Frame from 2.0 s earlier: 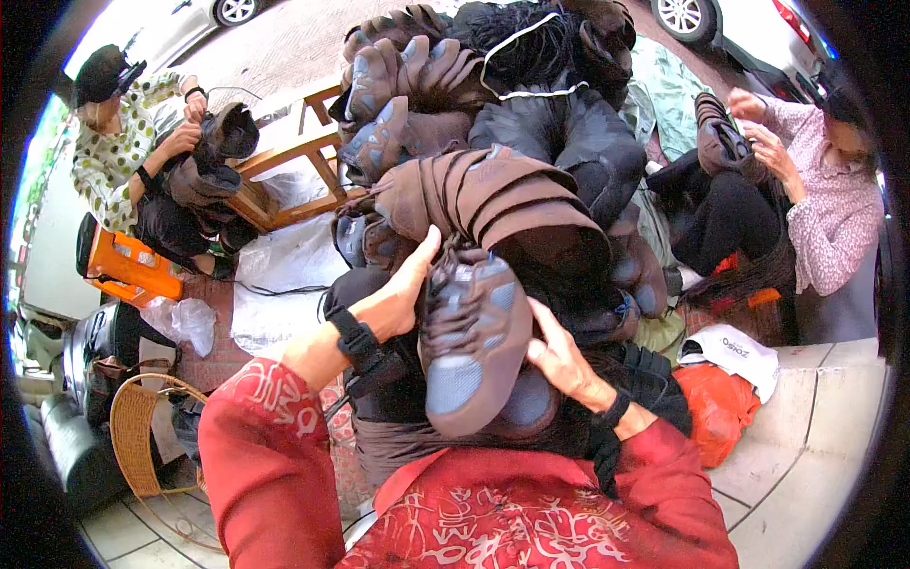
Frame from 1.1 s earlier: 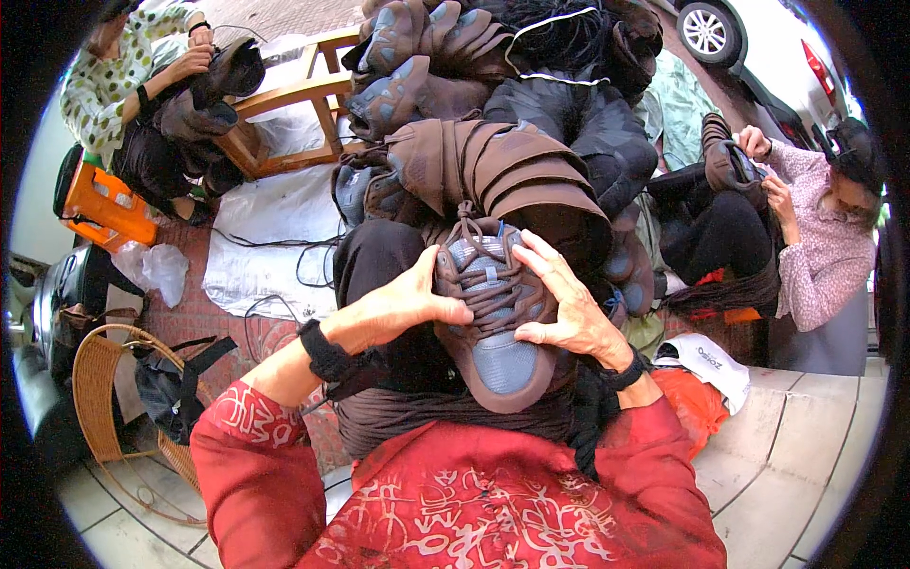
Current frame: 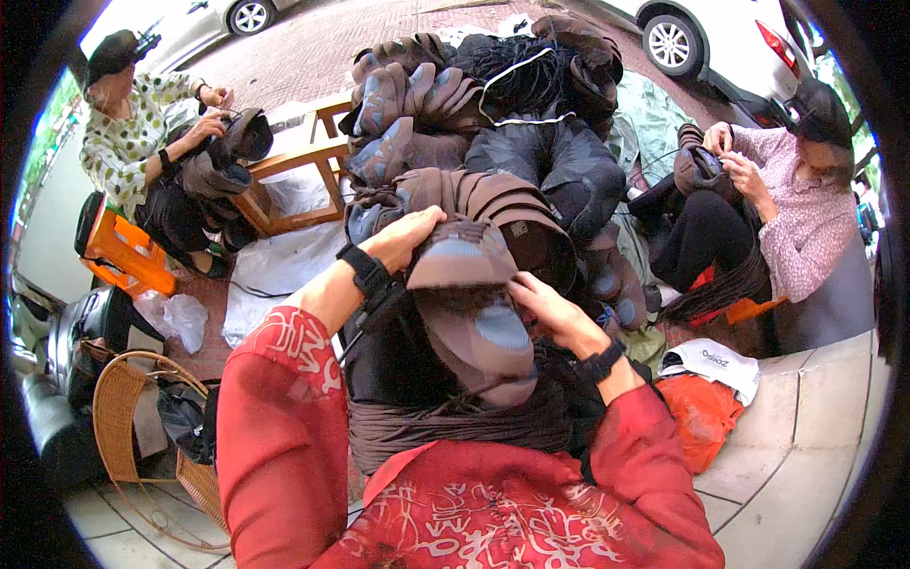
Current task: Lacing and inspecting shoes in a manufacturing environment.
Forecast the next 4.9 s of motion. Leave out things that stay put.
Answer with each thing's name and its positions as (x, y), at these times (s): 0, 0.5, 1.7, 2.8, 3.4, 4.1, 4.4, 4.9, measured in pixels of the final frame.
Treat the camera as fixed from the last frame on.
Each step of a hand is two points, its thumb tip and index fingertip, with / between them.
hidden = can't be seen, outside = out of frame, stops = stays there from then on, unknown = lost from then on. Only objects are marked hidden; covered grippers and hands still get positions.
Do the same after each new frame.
brown and blue shoe upper: (469, 292) (481, 302) (472, 323) (475, 306) (471, 315) (475, 307) (486, 308) (479, 294)
brown shoelace: (462, 296) (474, 271) (466, 291) (472, 270) (465, 283) (472, 278) (485, 290) (462, 277)
left hand: (446, 220)/(450, 227) (461, 264)/(451, 253) (468, 245)/(454, 238) (459, 227)/(456, 233) (436, 216)/(436, 219) (495, 342)/(498, 316) (492, 261)/(487, 266) (547, 312)/(537, 315)
right hand: (510, 283)/(502, 287) (516, 319)/(521, 297) (499, 270)/(501, 244) (534, 182)/(535, 180) (485, 256)/(482, 247) (508, 287)/(504, 269) (507, 316)/(515, 307) (530, 271)/(517, 255)

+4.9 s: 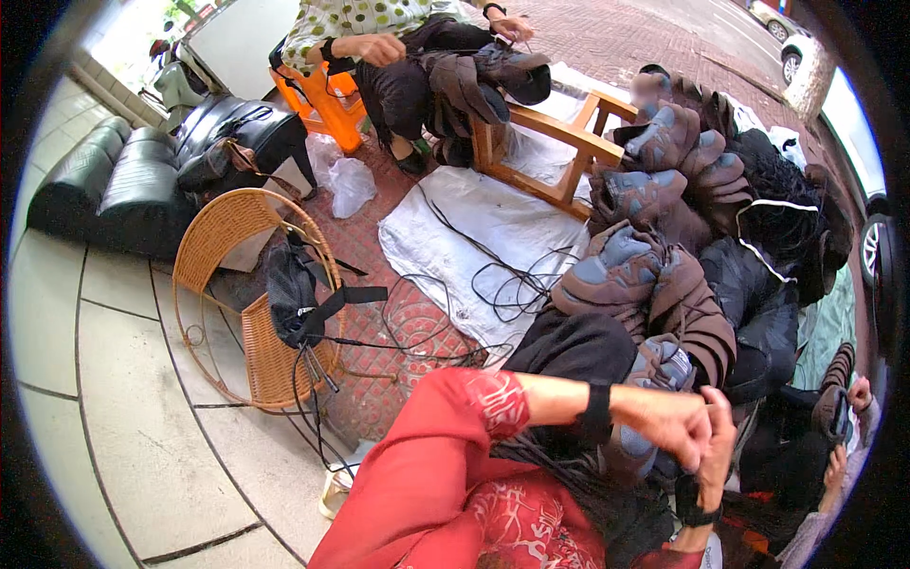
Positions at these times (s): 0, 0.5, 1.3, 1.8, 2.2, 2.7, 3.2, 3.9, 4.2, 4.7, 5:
brown shoelace: (654, 384) (659, 382) (652, 380) (648, 393) (665, 391) (647, 410) (659, 391) (656, 375) (661, 391) (633, 446) (628, 429)
left hand: (687, 470)/(679, 463) (701, 236)/(699, 246) (635, 376)/(641, 365) (632, 434)/(639, 432) (641, 377)/(619, 392) (513, 501)/(491, 482) (605, 244)/(608, 249) (670, 401)/(652, 390) (625, 476)/(623, 465) (659, 432)/(636, 421) (550, 501)/(542, 489)
right hand: (696, 417)/(699, 398) (679, 422)/(675, 426) (652, 379)/(654, 380) (635, 390)/(649, 396) (597, 467)/(616, 466) (675, 416)/(679, 407) (666, 408)/(670, 406) (633, 435)/(640, 429) (662, 410)/(662, 423) (555, 535)/(578, 535) (513, 551)/(528, 548)

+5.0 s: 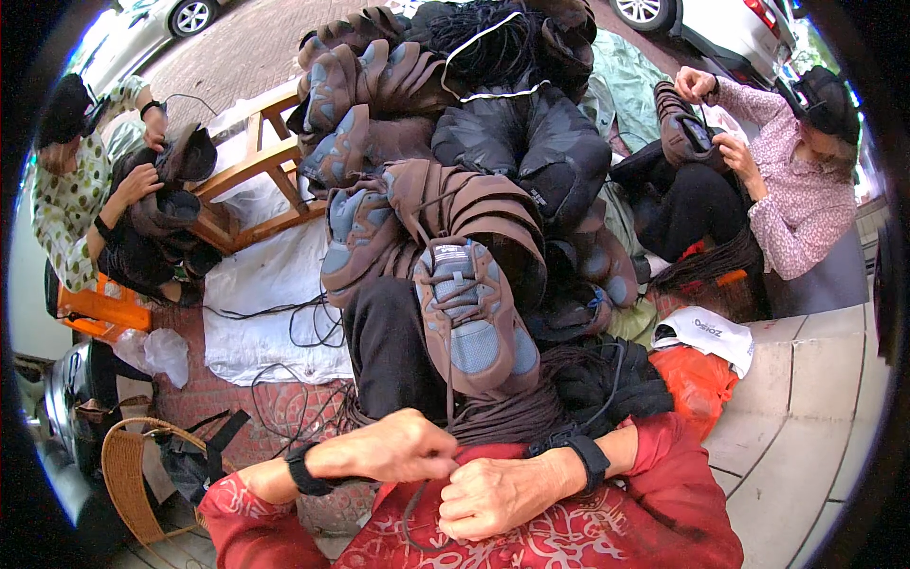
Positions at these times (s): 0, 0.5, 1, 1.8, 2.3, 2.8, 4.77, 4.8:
brown shoelace: (454, 356) (457, 298) (459, 301) stops
left hand: (450, 469)/(436, 465) (358, 271)/(366, 273) (439, 317)/(438, 308) (451, 333)/(448, 330) (442, 325)/(435, 317) (440, 347)/(425, 342) (409, 306)/(400, 293) (432, 316)/(426, 308)
right hand: (467, 530)/(473, 519) (504, 281)/(501, 279) (482, 308)/(481, 298) (487, 314)/(479, 306) (490, 315)/(484, 306) (476, 323)/(477, 314) (486, 319)/(487, 313) (485, 319)/(485, 312)

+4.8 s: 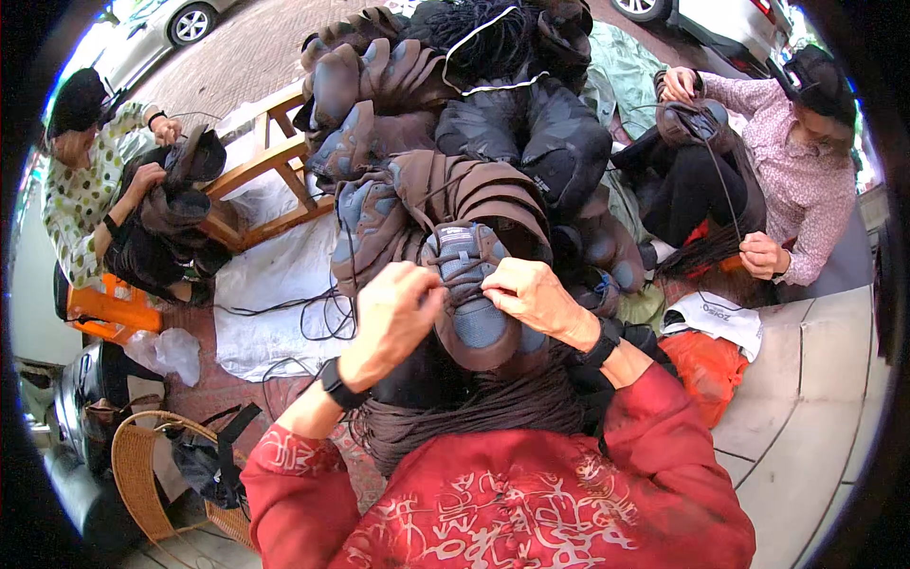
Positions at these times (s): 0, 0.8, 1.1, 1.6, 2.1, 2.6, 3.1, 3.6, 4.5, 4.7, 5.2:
brown shoelace: (465, 282) (466, 277) (482, 294) (456, 340) (457, 281) (461, 279) (368, 346) (387, 377) (455, 302) stops
left hand: (439, 291)/(433, 283) (413, 295)/(409, 285) (406, 288)/(402, 279) (488, 292)/(479, 300) (432, 298)/(420, 299) (436, 284)/(430, 277) (245, 342)/(250, 327) (184, 323)/(183, 312) (439, 296)/(440, 303) (439, 295)/(441, 304) (442, 302)/(435, 293)
right hand: (492, 295)/(492, 289) (490, 303)/(492, 296) (592, 421)/(581, 418) outside (533, 393)/(510, 364) (488, 279)/(482, 273) (393, 361)/(405, 350) (463, 394)/(479, 382) (463, 304)/(462, 287) (467, 305)/(459, 283) (473, 271)/(470, 261)

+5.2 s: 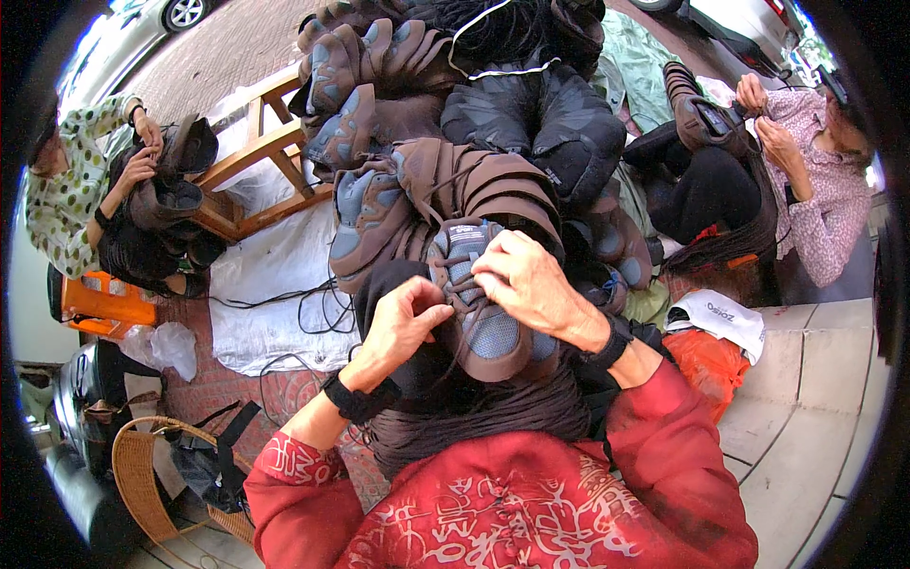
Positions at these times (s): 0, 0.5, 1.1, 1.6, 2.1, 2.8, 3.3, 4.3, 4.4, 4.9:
brown shoelace: (466, 306) (469, 308) (465, 302) (472, 283) (478, 290) (467, 293) (476, 280) (472, 294) stops
left hand: (451, 310)/(443, 300) (448, 319)/(450, 287) (456, 318)/(441, 294) (446, 321)/(435, 296) (443, 368)/(436, 342) (430, 301)/(432, 310) (434, 313)/(436, 307) (451, 312)/(454, 293) (450, 307)/(453, 295) (449, 296)/(449, 288)
right hand: (485, 280)/(482, 269) (470, 296)/(467, 289) (466, 293)/(455, 287) (504, 228)/(511, 225) (494, 285)/(488, 274) (488, 270)/(481, 258) (522, 240)/(523, 231) (489, 293)/(489, 282) (488, 292)/(491, 278) (494, 301)/(496, 290)

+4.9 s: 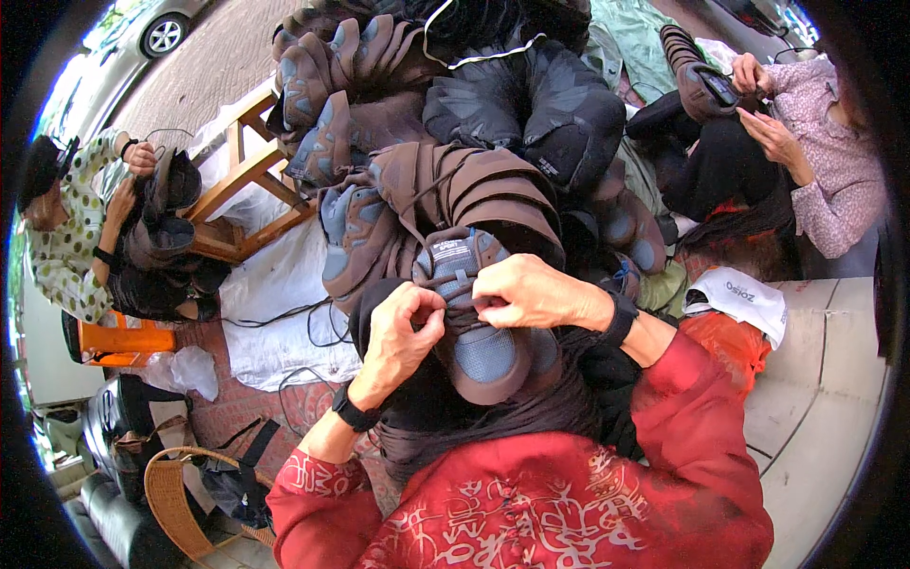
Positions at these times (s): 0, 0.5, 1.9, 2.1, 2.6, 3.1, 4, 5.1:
brown shoelace: (461, 303) (471, 298) (480, 290) (477, 293) (472, 301) (473, 299) (482, 297) (486, 301)
left hand: (439, 313)/(438, 305) (441, 316)/(441, 304) (454, 272)/(453, 264) (464, 275)/(465, 267) (469, 280)/(466, 273) (468, 280)/(472, 271) (476, 292)/(477, 281) (478, 293)/(482, 279)
right hand: (487, 315)/(489, 302) (516, 284)/(518, 276) (573, 267)/(566, 257) (513, 275)/(505, 266) (505, 287)/(508, 285) (500, 285)/(507, 284) stops

